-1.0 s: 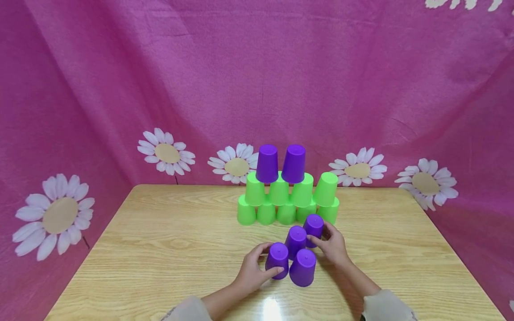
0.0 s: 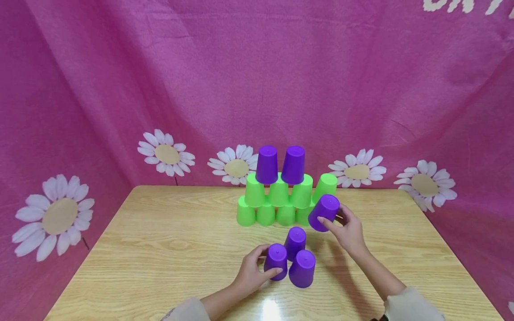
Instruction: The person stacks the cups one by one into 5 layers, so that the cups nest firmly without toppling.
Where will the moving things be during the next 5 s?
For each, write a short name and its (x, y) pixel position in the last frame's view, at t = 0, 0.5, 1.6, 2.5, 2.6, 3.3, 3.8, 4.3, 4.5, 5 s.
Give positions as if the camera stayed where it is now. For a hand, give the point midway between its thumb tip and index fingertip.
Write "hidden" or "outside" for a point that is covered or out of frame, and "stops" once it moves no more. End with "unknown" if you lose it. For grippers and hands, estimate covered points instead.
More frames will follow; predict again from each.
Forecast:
purple plastic cup: (324, 213) (331, 195) (322, 168) stops
purple plastic cup: (276, 262) (274, 262) (272, 261) (270, 256) (268, 255) (264, 243) (264, 228) (267, 209) (272, 206) (274, 186)
left hand: (280, 253) (279, 253) (276, 253) (275, 247) (273, 245) (268, 234) (267, 220) (269, 202) (273, 198) (275, 180)
right hand: (324, 209) (331, 193) (324, 164) (329, 167) (331, 170) (336, 194) (327, 219) (320, 244) (318, 250) (309, 262)

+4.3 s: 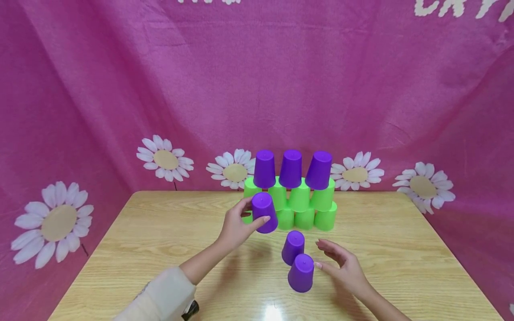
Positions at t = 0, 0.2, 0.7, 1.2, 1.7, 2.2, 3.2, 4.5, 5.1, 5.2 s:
purple plastic cup: (264, 212) (270, 209) (272, 190) (271, 178) (273, 161) (270, 150) (273, 140) (275, 138) stops
purple plastic cup: (301, 273) (301, 273) (301, 273) (302, 273) (302, 273) (310, 268) (327, 200) (313, 139) stops
left hand: (266, 205) (271, 201) (273, 183) (273, 172) (275, 156) (272, 144) (275, 134) (277, 132) stops
right hand: (319, 247) (317, 253) (308, 266) (305, 268) (305, 269) (312, 262) (329, 201) (314, 141) stops

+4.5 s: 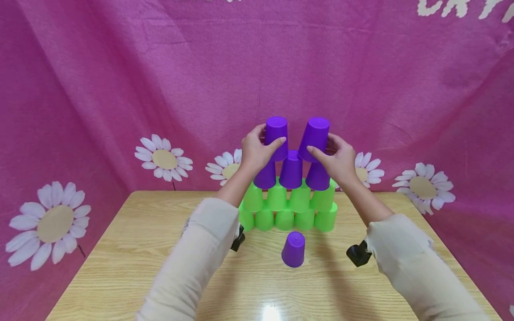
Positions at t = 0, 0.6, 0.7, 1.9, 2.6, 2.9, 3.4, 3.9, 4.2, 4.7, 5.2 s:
purple plastic cup: (293, 249) (293, 249) (293, 249) (293, 249) (293, 249) (293, 249) (293, 250) (293, 250) (294, 251) (296, 242) (302, 226)
right hand: (315, 141) (313, 141) (313, 141) (327, 164) (311, 209) (304, 226) (297, 241) (296, 245) (296, 245) (299, 237) (306, 222)

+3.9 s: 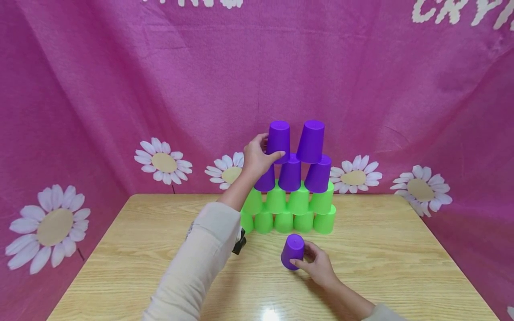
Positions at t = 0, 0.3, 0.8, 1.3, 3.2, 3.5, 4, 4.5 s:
purple plastic cup: (292, 252) (293, 253) (295, 244) (302, 228) (322, 138) (317, 125) (311, 107) (305, 103)
right hand: (295, 247) (296, 247) (299, 239) (305, 224) (323, 140) (319, 126) (312, 106) (305, 101)

